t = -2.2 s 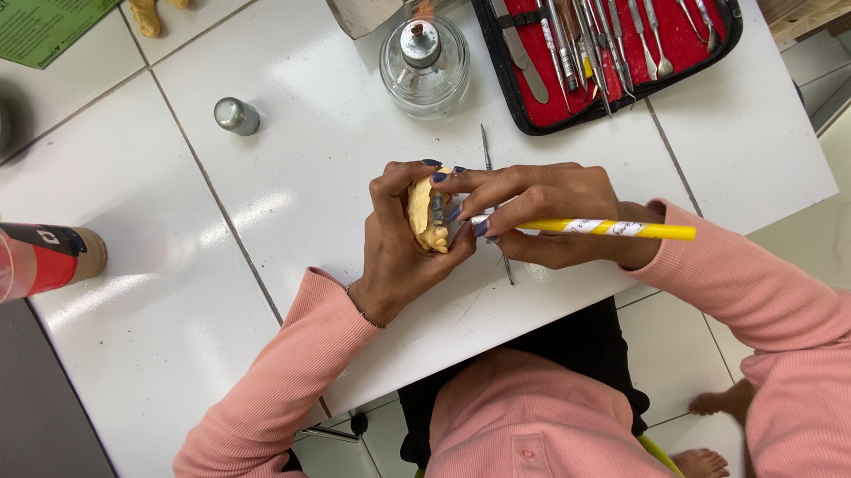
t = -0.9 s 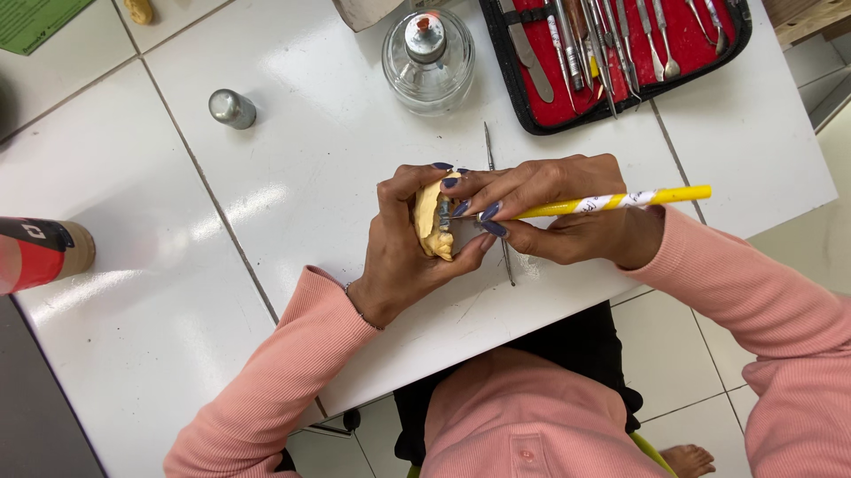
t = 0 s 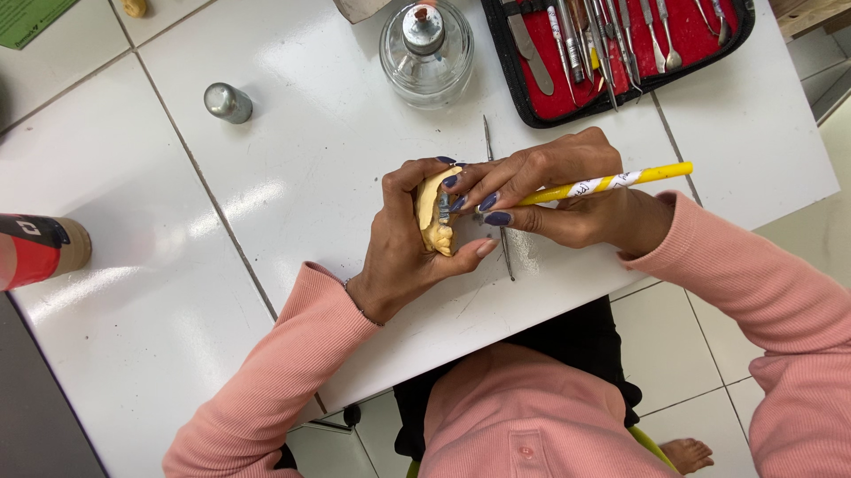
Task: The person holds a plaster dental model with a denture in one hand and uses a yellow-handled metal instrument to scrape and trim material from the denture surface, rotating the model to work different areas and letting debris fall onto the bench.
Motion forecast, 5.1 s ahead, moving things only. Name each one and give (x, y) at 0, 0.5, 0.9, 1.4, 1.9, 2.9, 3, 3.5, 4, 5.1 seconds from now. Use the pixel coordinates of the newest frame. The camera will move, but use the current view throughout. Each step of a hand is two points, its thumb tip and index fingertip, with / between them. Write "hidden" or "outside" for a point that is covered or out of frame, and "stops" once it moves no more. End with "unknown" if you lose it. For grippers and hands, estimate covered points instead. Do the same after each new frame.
yellow-handled carving knife: (576, 189) (578, 192) (579, 187) (575, 185) (575, 162) (591, 193) (590, 204) (565, 251) (557, 267) (560, 224)
left hand: (496, 248)/(435, 170) (491, 240)/(430, 163) (496, 252)/(438, 171) (496, 249)/(438, 171) (497, 247)/(434, 164) (495, 245)/(438, 166) (495, 248)/(437, 167) (488, 250)/(434, 160) (477, 241)/(451, 163) (412, 159)/(462, 171)
right hand: (498, 223)/(508, 208) (494, 223)/(509, 206) (503, 223)/(511, 210) (500, 224)/(508, 211) (503, 215)/(506, 201) (500, 227)/(512, 211) (494, 234)/(507, 216) (490, 232)/(491, 229) (485, 237)/(505, 239) (478, 221)/(485, 214)

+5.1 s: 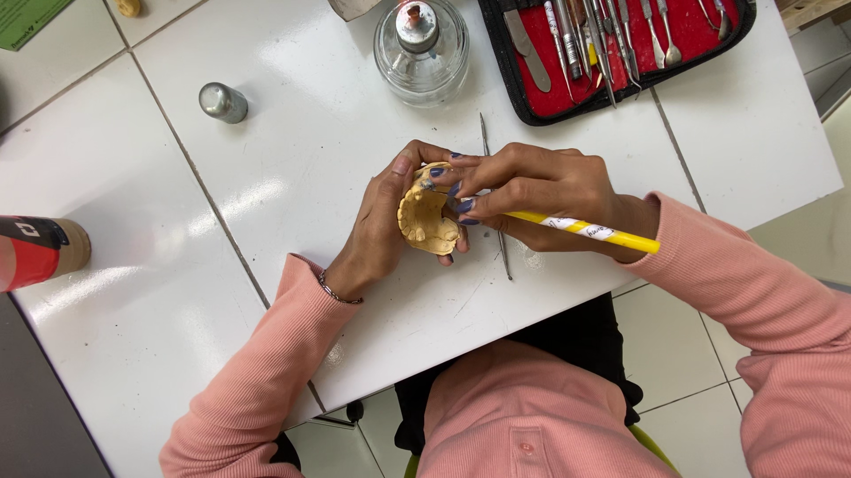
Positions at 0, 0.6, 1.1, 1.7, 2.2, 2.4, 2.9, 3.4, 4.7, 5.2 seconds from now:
yellow plaster dental model: (428, 215) (428, 220) (433, 234) (428, 230) (429, 220) (428, 219) (437, 202) (422, 201) (435, 215) (435, 218)
yellow-handled carving knife: (552, 222) (566, 207) (556, 156) (564, 180) (551, 238) (553, 228) (603, 169) (563, 194) (571, 207) (568, 212)
left hand: (403, 157)/(455, 169) (406, 159)/(460, 180) (415, 185)/(459, 201) (403, 179)/(454, 197) (401, 163)/(455, 182) (403, 160)/(456, 181) (429, 205)/(449, 155) (470, 247)/(428, 155) (479, 243)/(444, 171) (472, 240)/(447, 176)
right hand: (470, 219)/(476, 212) (476, 223)/(487, 208) (494, 208)/(510, 183) (485, 222)/(508, 202) (471, 226)/(478, 225) (466, 229)/(480, 221) (509, 196)/(533, 163) (498, 216)/(503, 200) (517, 235)/(508, 223) (512, 238)/(505, 223)

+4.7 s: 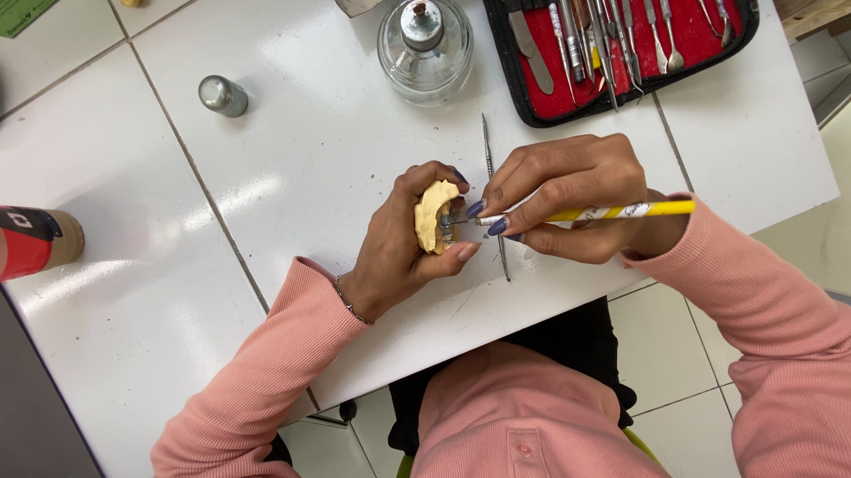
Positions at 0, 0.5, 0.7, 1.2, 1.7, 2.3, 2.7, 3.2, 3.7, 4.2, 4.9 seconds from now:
yellow plaster dental model: (436, 218) (437, 220) (432, 218) (430, 219) (429, 216) (417, 214) (415, 211) (431, 212) (429, 231) stops
yellow-handled carving knife: (574, 214) (571, 219) (562, 241) (574, 275) (566, 293) (557, 296) (542, 277) (555, 214) (583, 223) (577, 228) (569, 229)
left hand: (480, 247)/(447, 174) (473, 244)/(449, 179) (467, 243)/(447, 178) (458, 240)/(447, 180) (478, 240)/(432, 173) (467, 228)/(416, 178) (463, 223)/(415, 176) (412, 208)/(434, 137) (377, 203)/(437, 183) (394, 212)/(428, 198) (399, 217)/(431, 207)
right hand: (519, 240)/(510, 228) (514, 243)/(507, 229) (494, 238)/(495, 236) (477, 243)/(494, 245) (484, 259)/(490, 252) (483, 253)/(486, 248) (482, 241)/(489, 241) (491, 207)/(494, 200) (489, 240)/(502, 217) (482, 240)/(491, 220) (485, 254)/(484, 233)

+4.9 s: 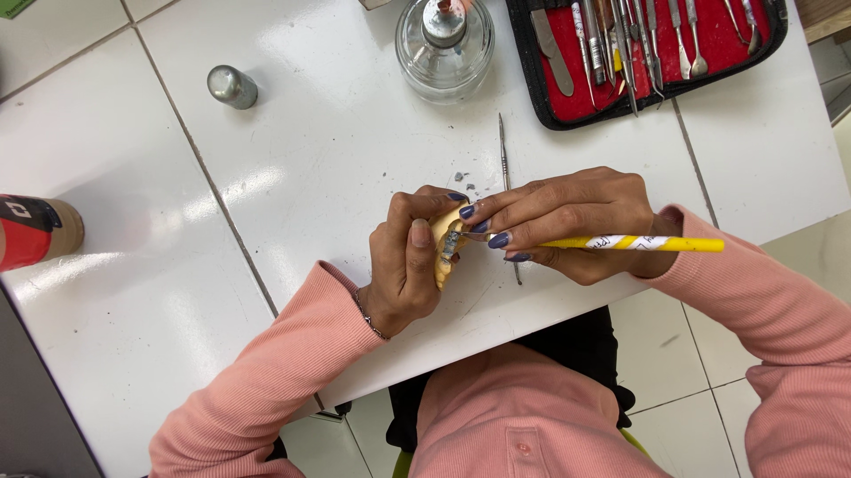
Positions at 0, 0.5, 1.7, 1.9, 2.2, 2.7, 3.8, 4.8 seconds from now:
yellow plaster dental model: (448, 242) (451, 241) (450, 210) (460, 214) (462, 244) (515, 198) (445, 208) (453, 215)
yellow-handled carving knife: (596, 242) (587, 235) (694, 188) (647, 202) (557, 258) (589, 192) (641, 178) (611, 191)
left hand: (420, 222)/(450, 212) (406, 191)/(453, 191) (419, 184)/(457, 142) (421, 215)/(442, 142) (440, 215)/(441, 150) (469, 234)/(451, 188) (499, 246)/(433, 171) (504, 234)/(451, 177)
right hand: (505, 262)/(509, 243) (499, 249)/(505, 230) (586, 209)/(561, 182) (566, 196)/(553, 172) (496, 298)/(493, 235) (513, 240)/(521, 167) (532, 208)/(531, 185) (516, 216)/(532, 199)

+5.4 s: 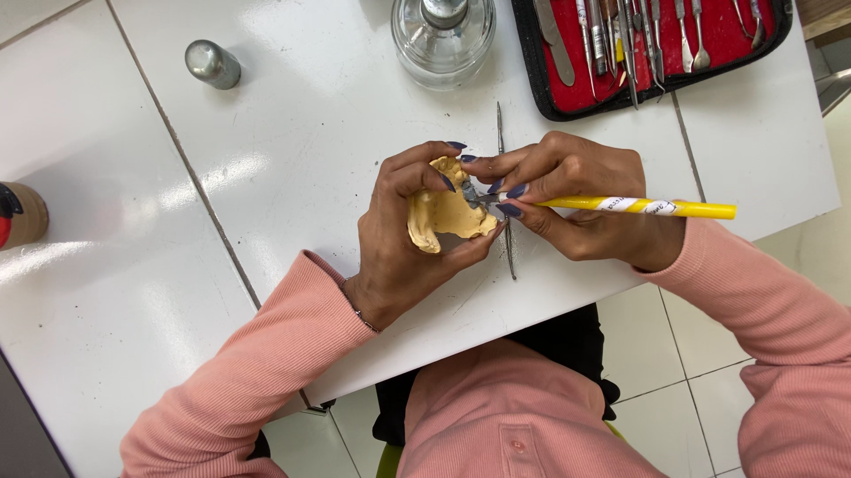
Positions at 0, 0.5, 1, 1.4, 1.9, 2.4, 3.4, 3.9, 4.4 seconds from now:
yellow plaster dental model: (448, 208) (443, 204) (450, 208) (459, 219) (464, 228) (464, 231) (451, 209) stops
yellow-handled carving knife: (605, 203) (602, 217) (614, 178) (600, 201) (596, 225) (581, 229) (622, 182) (621, 183) (614, 193)
left hand: (497, 223)/(439, 177) (499, 236)/(438, 170) (493, 222)/(444, 153) (473, 212)/(467, 165) (476, 211)/(479, 186) (478, 223)/(495, 214) (503, 226)/(445, 170) (501, 225)/(449, 177) (503, 235)/(439, 175)
right hand: (504, 209)/(528, 196) (507, 222)/(520, 207) (511, 200)/(524, 177) (501, 211)/(526, 195) (501, 226)/(519, 217) (498, 234)/(515, 220) (522, 209)/(533, 190) (520, 210)/(536, 195) (518, 218)/(533, 203)

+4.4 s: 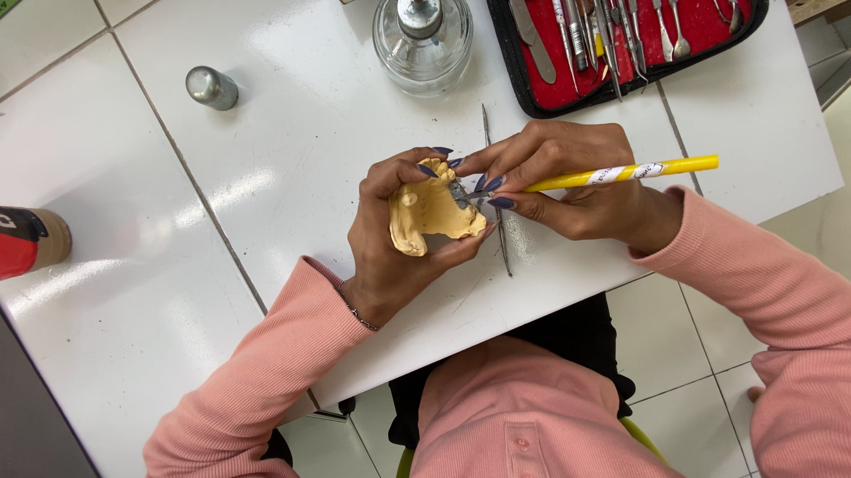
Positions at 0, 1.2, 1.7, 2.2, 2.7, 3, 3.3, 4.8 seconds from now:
yellow plaster dental model: (433, 208) (440, 216) (449, 222) (441, 220) (430, 211) (396, 225) (392, 221) (404, 211)
yellow-handled carving knife: (589, 177) (607, 232) (604, 241) (598, 238) (573, 265) (507, 308) (504, 308) (517, 281)
left hand: (489, 226)/(418, 171) (497, 250)/(429, 171) (501, 263)/(448, 179) (487, 273)/(447, 173) (461, 249)/(439, 165) (319, 201)/(404, 184) (314, 185)/(399, 176) (339, 188)/(416, 173)
right hand: (499, 208)/(511, 192) (530, 221)/(538, 211) (525, 237)/(534, 222) (534, 231)/(543, 225) (503, 249)/(513, 238) (451, 270)/(457, 268) (453, 273)/(452, 270) (462, 258)/(467, 255)

